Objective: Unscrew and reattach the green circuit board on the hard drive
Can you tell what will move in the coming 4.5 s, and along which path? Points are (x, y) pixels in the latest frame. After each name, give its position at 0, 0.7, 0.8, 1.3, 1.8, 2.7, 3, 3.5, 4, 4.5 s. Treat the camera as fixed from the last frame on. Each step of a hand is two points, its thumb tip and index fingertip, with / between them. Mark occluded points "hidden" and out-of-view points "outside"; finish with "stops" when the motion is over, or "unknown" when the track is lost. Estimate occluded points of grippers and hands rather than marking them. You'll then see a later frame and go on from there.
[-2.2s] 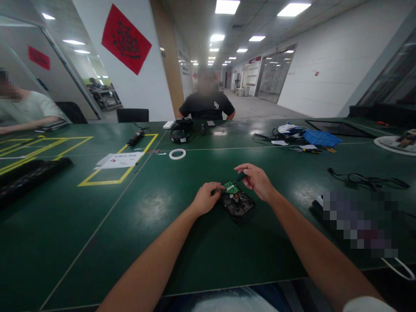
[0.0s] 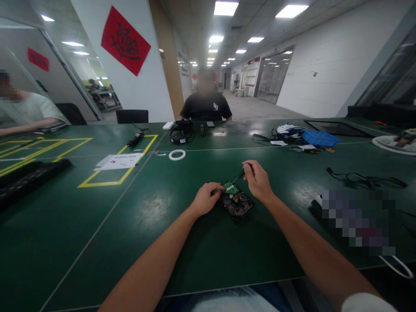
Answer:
green-handled screwdriver: (241, 175) (257, 166) (255, 175) (250, 178) (240, 186) (250, 170) (245, 172) (244, 173) stops
left hand: (219, 192)/(225, 189) (219, 190)/(224, 187) (219, 189)/(223, 187) (219, 187)/(219, 189) (220, 190)/(223, 190) (231, 212)/(225, 191) stops
right hand: (244, 166)/(242, 163) (256, 168)/(255, 166) (254, 175)/(254, 174) (246, 179)/(248, 180) (235, 190)/(238, 189) (247, 165)/(248, 168) (242, 169)/(243, 172) (240, 170)/(242, 173) (240, 170)/(241, 172) (239, 172)/(240, 167)

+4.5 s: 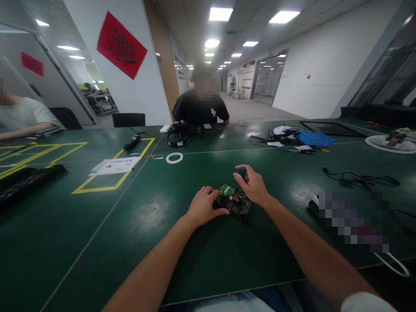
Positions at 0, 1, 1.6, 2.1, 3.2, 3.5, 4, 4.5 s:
green-handled screwdriver: (240, 177) (240, 175) (241, 174) (240, 176) (246, 169) (220, 182) (206, 183) (188, 183)
black hard drive: (235, 203) (235, 203) (235, 203) (235, 204) (234, 198) (228, 203) (228, 203) (228, 195)
left hand: (229, 212)/(223, 193) (229, 213)/(224, 193) (228, 212)/(223, 192) (228, 212)/(223, 193) (224, 201)/(222, 188) (220, 188)/(222, 191) (206, 179)/(212, 182) (202, 180)/(199, 185)
right hand: (236, 175)/(237, 169) (239, 173)/(242, 165) (240, 173)/(242, 165) (240, 173)/(241, 166) (242, 169)/(251, 157) (225, 181)/(232, 175) (219, 184)/(222, 178) (226, 209)/(235, 177)

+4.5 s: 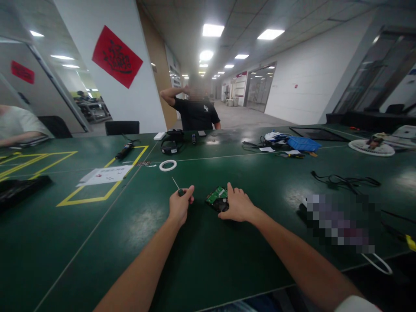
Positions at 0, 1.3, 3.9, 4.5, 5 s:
green-handled screwdriver: (181, 191) (193, 195) (198, 198) (199, 198) (205, 202)
black hard drive: (220, 201) (216, 197) (313, 178) (296, 165) (226, 196)
green circuit board: (217, 194) (211, 183) (299, 184) stops
left hand: (194, 186)/(192, 192) (205, 190)/(206, 196) (207, 196)/(208, 200) (208, 196)/(208, 197) (215, 199)/(211, 197)
right hand: (219, 216)/(228, 182) (230, 181)/(210, 189) (313, 167)/(311, 173) (301, 156)/(294, 161) (237, 186)/(234, 193)

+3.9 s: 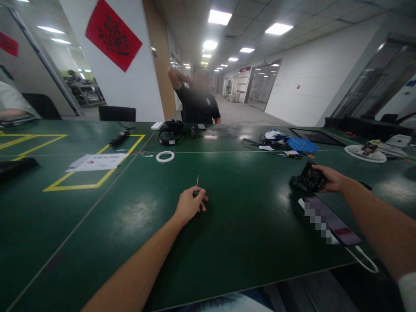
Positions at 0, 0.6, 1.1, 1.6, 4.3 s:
green-handled screwdriver: (196, 191) (197, 191) (203, 196) (208, 202) (188, 190)
black hard drive: (311, 178) (297, 164) (229, 190) (218, 194) (207, 191)
left hand: (206, 189)/(206, 193) (206, 189)/(206, 190) (214, 192)/(209, 191) (217, 212)/(202, 184) (198, 209)/(195, 179)
right hand: (312, 167)/(309, 173) (302, 156)/(295, 160) (237, 181)/(233, 188) (253, 183)/(259, 186) unknown

